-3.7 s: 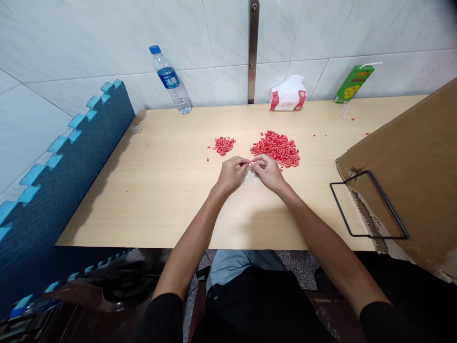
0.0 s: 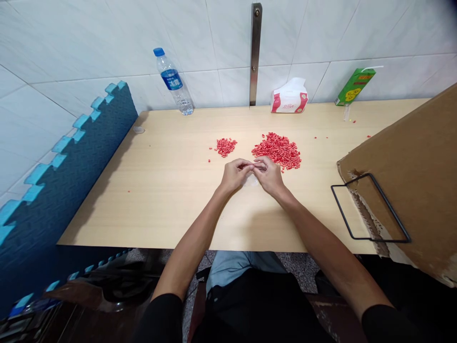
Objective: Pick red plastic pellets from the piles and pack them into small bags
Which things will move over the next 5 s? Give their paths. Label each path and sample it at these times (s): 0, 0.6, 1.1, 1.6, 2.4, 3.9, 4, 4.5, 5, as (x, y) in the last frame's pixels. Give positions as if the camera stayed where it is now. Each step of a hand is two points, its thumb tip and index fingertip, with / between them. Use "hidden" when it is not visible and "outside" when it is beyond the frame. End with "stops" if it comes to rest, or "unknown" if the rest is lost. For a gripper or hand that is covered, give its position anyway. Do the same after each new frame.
small red plastic pellet: (253, 166) (227, 156) hidden hidden hidden hidden hidden hidden hidden
small red plastic pellet: hidden hidden hidden (259, 158) (267, 158) (255, 168) (255, 169) (254, 170) (258, 166)
left hand: (253, 167)/(253, 166) (231, 160)/(234, 159) (243, 167)/(245, 166) (252, 177)/(252, 178) (252, 181)/(253, 181) (248, 175)/(251, 170) (249, 175)/(251, 170) (248, 173)/(249, 173) (252, 179)/(252, 180)
right hand: (250, 168)/(253, 162) (263, 162)/(265, 158) (263, 158)/(263, 159) (261, 158)/(260, 158) (267, 159)/(265, 158) (257, 170)/(257, 165) (255, 171)/(255, 166) (254, 171)/(255, 167) (259, 166)/(259, 165)

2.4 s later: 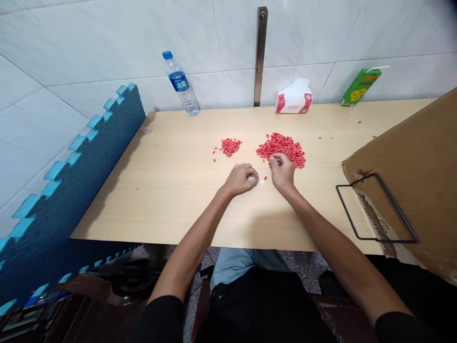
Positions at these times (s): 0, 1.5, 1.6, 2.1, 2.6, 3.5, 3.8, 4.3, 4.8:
small red plastic pellet: (271, 157) (260, 167) (259, 167) (258, 169) (263, 164) (260, 170) (257, 172) stops
left hand: (257, 180)/(258, 180) (253, 174)/(255, 169) (253, 174)/(255, 169) (253, 172)/(253, 172) (257, 178)/(256, 179) (256, 171)/(252, 172) (256, 171)/(252, 172) (254, 169)/(254, 170) (252, 167)/(253, 170)
right hand: (272, 158)/(270, 157) (261, 168)/(261, 164) (260, 169)/(260, 165) (259, 169)/(260, 166) (263, 165)/(264, 164) (260, 170)/(260, 168) (258, 174)/(255, 172) (256, 176)/(252, 172) (258, 171)/(257, 170)

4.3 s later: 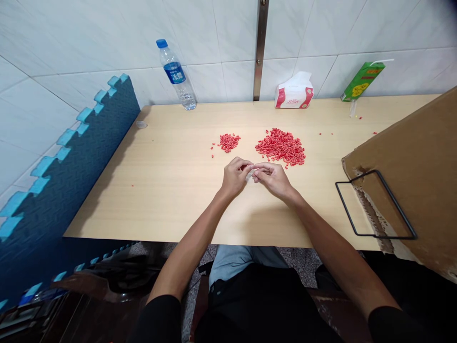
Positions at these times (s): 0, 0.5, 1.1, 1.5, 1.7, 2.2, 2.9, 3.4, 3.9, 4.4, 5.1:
small red plastic pellet: (254, 168) (255, 167) (255, 167) (255, 167) (254, 167) (255, 165) (254, 165) (254, 165) (255, 165) (248, 161) (219, 148)
left hand: (254, 166)/(253, 167) (251, 163)/(252, 166) (253, 165)/(254, 167) (254, 166)/(255, 169) (253, 166)/(254, 168) (255, 166)/(256, 161) (253, 166)/(256, 162) (252, 166)/(256, 163) (253, 166)/(257, 163) (245, 160)/(247, 161) (221, 148)/(222, 148)
right hand: (255, 173)/(251, 169) (257, 168)/(256, 167) (257, 168)/(257, 166) (257, 169)/(258, 167) (255, 170)/(258, 168) (258, 167)/(260, 167) (256, 167)/(258, 169) (255, 167)/(257, 170) (256, 167)/(258, 169) (264, 160)/(265, 163) (262, 154)/(262, 154)

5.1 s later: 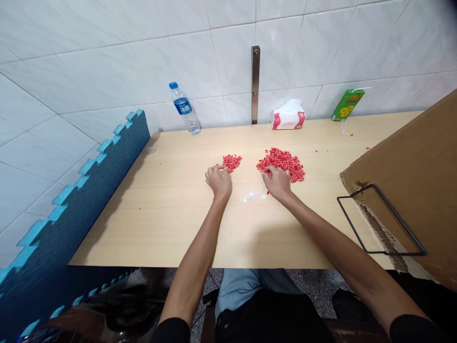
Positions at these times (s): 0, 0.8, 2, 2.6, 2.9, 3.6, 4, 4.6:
small red plastic pellet: hidden (259, 172) (253, 178) (253, 179) (253, 178) (253, 178) (252, 179) (250, 180)
left hand: (225, 169)/(226, 169) (249, 178)/(251, 174) (255, 177)/(252, 183) (254, 177)/(253, 183) (254, 175)/(250, 181) (255, 177)/(252, 182) (254, 177)/(252, 183) (250, 176)/(248, 182)
right hand: (264, 172)/(264, 172) (261, 171)/(260, 172) (254, 179)/(253, 188) (254, 178)/(256, 188) (253, 177)/(254, 188) (254, 175)/(256, 189) (253, 177)/(260, 190) (251, 180)/(253, 182)

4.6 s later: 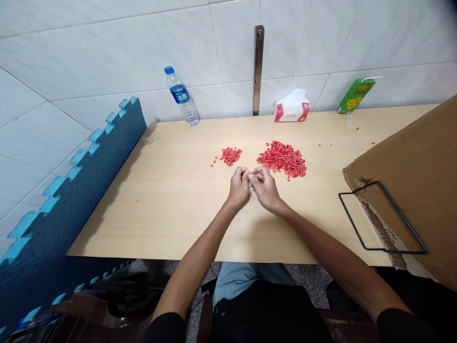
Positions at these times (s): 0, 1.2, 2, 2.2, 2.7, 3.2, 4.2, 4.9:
left hand: (250, 170)/(248, 176) (252, 171)/(248, 176) (250, 170)/(247, 176) (249, 170)/(247, 176) (248, 173)/(249, 177) (246, 174)/(247, 177) (240, 164)/(238, 172) (178, 164)/(201, 163)

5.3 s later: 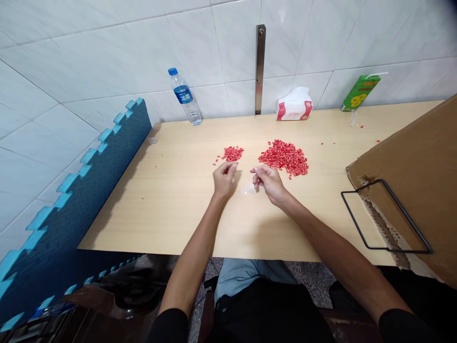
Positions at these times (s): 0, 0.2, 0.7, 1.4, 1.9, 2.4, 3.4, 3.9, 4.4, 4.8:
left hand: (236, 164)/(237, 165) (254, 173)/(255, 169) (267, 193)/(267, 182) (272, 190)/(272, 187) (250, 178)/(255, 176) (263, 188)/(261, 188) (253, 172)/(252, 178) (250, 168)/(249, 176) (233, 159)/(235, 167) (228, 159)/(231, 166)
right hand: (254, 168)/(253, 174) (255, 168)/(253, 178) (279, 158)/(280, 159) (281, 158)/(281, 159) (292, 156)/(291, 157) (267, 162)/(266, 167) (262, 171)/(260, 170) (251, 178)/(255, 176) (256, 174)/(253, 175) (237, 182)/(239, 181)

